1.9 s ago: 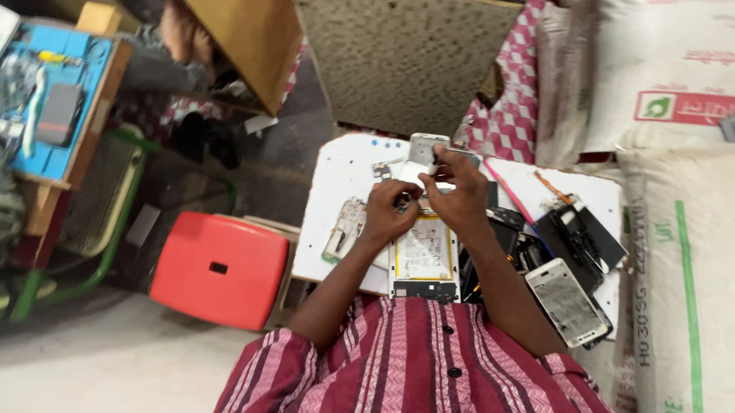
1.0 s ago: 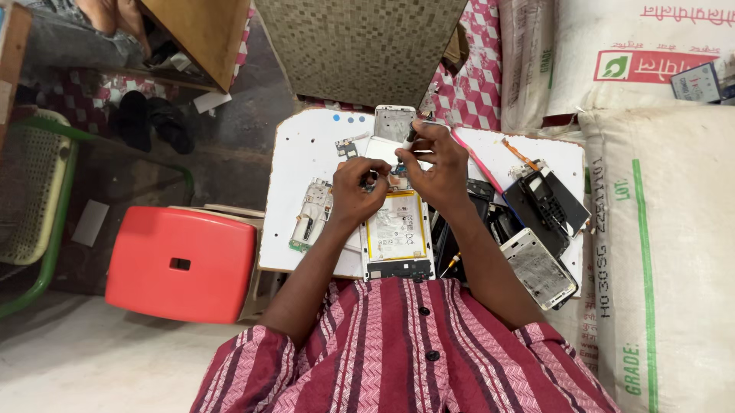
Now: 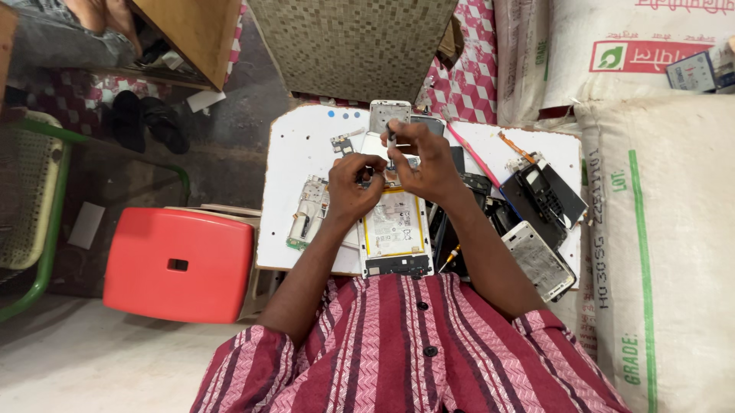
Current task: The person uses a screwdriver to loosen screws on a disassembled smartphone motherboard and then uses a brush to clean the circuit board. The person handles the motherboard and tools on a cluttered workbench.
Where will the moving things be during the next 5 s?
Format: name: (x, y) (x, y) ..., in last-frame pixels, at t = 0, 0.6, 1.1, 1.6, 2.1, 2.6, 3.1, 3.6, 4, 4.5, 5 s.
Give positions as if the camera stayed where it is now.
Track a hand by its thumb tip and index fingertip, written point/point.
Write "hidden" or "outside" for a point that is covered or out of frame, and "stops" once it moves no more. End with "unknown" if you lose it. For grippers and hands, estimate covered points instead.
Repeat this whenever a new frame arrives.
left hand: (377, 173)/(381, 165) (379, 171)/(380, 163) (382, 173)/(383, 165) (381, 174)/(384, 166) (382, 174)/(384, 165) (383, 172)/(385, 165) (382, 172)/(384, 165) (381, 173)/(385, 165) (392, 173)/(384, 150) (387, 167)/(388, 153) (386, 159)/(388, 151)
right hand: (385, 153)/(392, 124) (382, 157)/(388, 131) (392, 152)/(394, 126) (387, 157)/(397, 122) (386, 158)/(396, 123) (388, 153)/(398, 116) (389, 156)/(402, 123) (390, 153)/(398, 119) (381, 154)/(379, 144) (391, 149)/(389, 134) (389, 141)/(387, 132)

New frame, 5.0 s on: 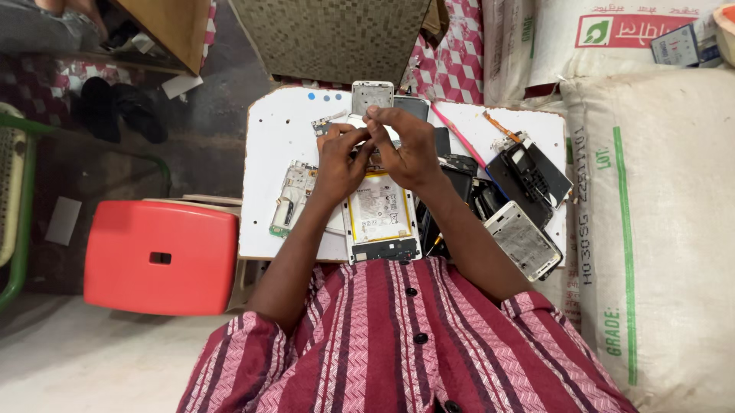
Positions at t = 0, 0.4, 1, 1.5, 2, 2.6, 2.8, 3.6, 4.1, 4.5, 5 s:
black and white precision screwdriver: (370, 122) (370, 122) (372, 125) (373, 123) (376, 126) (371, 123) (375, 124) (383, 126) (374, 124) (379, 140) (419, 166)
left hand: (371, 144)/(372, 135) (375, 147)/(369, 140) (382, 143)/(368, 131) (381, 134)/(364, 126) (382, 144)/(365, 127) (378, 140)/(367, 116) (376, 142)/(377, 122) (361, 169)/(350, 141) (364, 168)/(359, 149) (365, 171)/(350, 138) (365, 171)/(350, 148)
right hand: (373, 125)/(371, 116) (371, 126)/(370, 117) (375, 125)/(374, 117) (380, 123)/(380, 115) (383, 121)/(383, 111) (377, 124)/(378, 115) (382, 122)/(381, 111) (398, 128)/(417, 116) (385, 143)/(364, 134) (384, 139)/(377, 130) (425, 150)/(418, 133)

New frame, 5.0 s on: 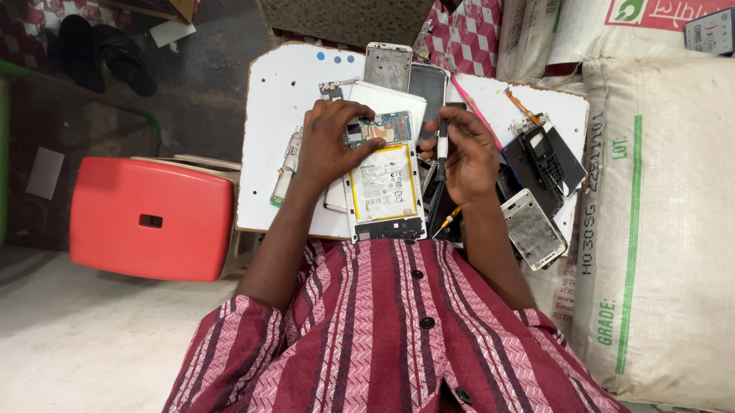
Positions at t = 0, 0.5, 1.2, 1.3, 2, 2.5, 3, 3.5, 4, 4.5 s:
black and white precision screwdriver: (442, 146) (426, 102) (408, 84) (407, 85) (389, 96) (390, 93) (391, 93) (391, 99) (396, 93) (399, 97)
right hand: (450, 129)/(446, 109) (410, 116)/(414, 103) (388, 106)/(431, 54) (390, 107)/(431, 56) (378, 117)/(396, 76) (382, 116)/(400, 68) (381, 119)/(396, 68) (382, 117)/(399, 72) (384, 105)/(402, 67) (383, 108)/(410, 72)

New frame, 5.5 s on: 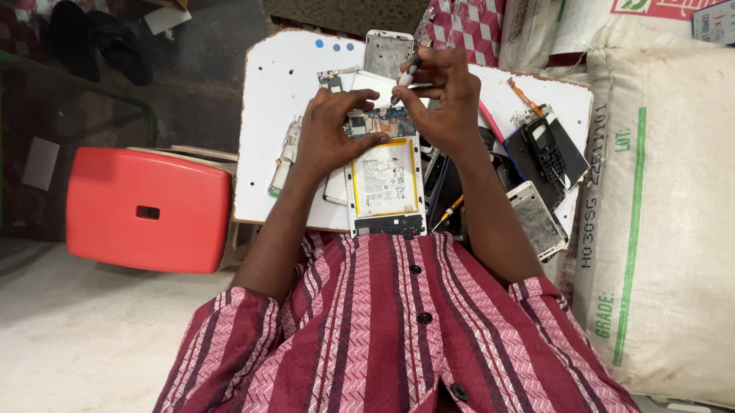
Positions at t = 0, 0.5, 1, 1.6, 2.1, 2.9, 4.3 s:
black and white precision screwdriver: (405, 79) (458, 103) (453, 108) (448, 111) (443, 79) (426, 72) (423, 52)
right hand: (395, 87)/(422, 54) (447, 108)/(488, 81) (441, 116)/(480, 84) (433, 122)/(470, 78) (430, 90)/(471, 44) (412, 86)/(444, 38) (410, 72)/(433, 20)

